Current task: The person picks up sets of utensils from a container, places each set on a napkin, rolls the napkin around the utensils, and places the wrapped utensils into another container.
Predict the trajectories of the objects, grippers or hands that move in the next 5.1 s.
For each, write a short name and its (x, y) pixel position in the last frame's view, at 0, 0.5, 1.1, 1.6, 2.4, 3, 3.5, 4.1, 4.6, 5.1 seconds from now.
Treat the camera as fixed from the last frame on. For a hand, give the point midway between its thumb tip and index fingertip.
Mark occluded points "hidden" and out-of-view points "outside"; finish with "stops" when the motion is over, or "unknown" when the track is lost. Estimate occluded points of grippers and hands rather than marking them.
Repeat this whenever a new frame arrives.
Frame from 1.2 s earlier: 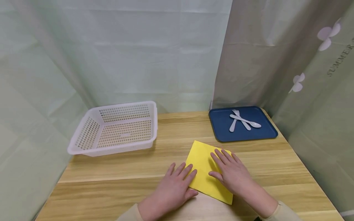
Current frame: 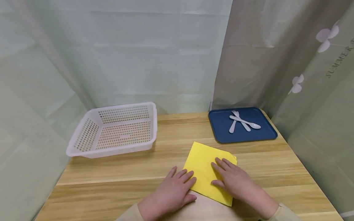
yellow napkin: (209, 172) (207, 172) (203, 169) (198, 165) (194, 159) (193, 157) stops
left hand: (191, 189) (187, 186) (181, 182) (178, 176) (176, 166) (175, 163) stops
right hand: (206, 174) (204, 175) (200, 173) (195, 169) (190, 163) (189, 160) (189, 158) (190, 158) (195, 150) (200, 147)

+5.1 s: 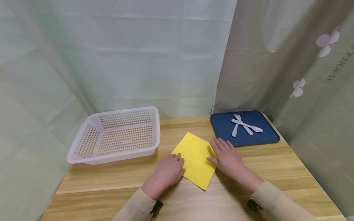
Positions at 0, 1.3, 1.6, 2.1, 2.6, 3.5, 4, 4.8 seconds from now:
white plastic fork: (244, 125) (244, 125) (244, 125) (244, 125) (244, 125) (244, 125) (238, 125) (235, 126)
right hand: (203, 151) (218, 137) (220, 135) (221, 133) (222, 134) (226, 136) (230, 137) (234, 137)

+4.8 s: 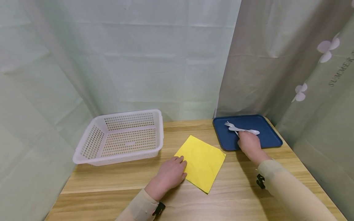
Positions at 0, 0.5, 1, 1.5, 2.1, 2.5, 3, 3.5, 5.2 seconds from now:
white plastic knife: (236, 132) (235, 134) (231, 134) (226, 134) (220, 134) (217, 135) (214, 137) (210, 140) (197, 150)
white plastic spoon: (244, 130) (244, 131) (245, 131) (254, 137) (249, 138) stops
right hand: (236, 140) (235, 140) (230, 140) (224, 139) (217, 139) (213, 140) (210, 142) (206, 145) (193, 154)

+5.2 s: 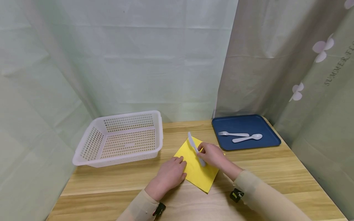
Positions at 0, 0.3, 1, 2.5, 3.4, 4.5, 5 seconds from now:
right hand: (192, 154) (191, 154) (190, 155) (190, 162) (189, 163) stops

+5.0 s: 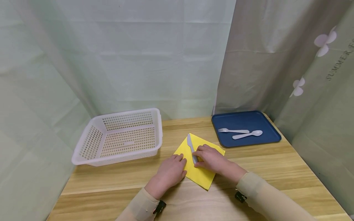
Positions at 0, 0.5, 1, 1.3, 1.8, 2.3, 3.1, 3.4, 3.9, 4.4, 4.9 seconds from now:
right hand: (188, 161) (188, 161) (189, 160) (189, 158) (191, 154) (195, 150) (206, 144) (211, 141) (218, 139) (223, 137) (227, 135)

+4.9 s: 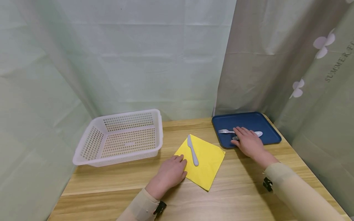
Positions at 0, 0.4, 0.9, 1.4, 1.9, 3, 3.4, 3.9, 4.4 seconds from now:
white plastic spoon: (258, 134) (258, 134) (258, 134) (258, 134) (256, 133) (258, 133) (259, 134) (263, 136) (266, 139)
right hand: (227, 136) (228, 136) (229, 136) (229, 135) (230, 136) (231, 138) (231, 138) (233, 139) (235, 140)

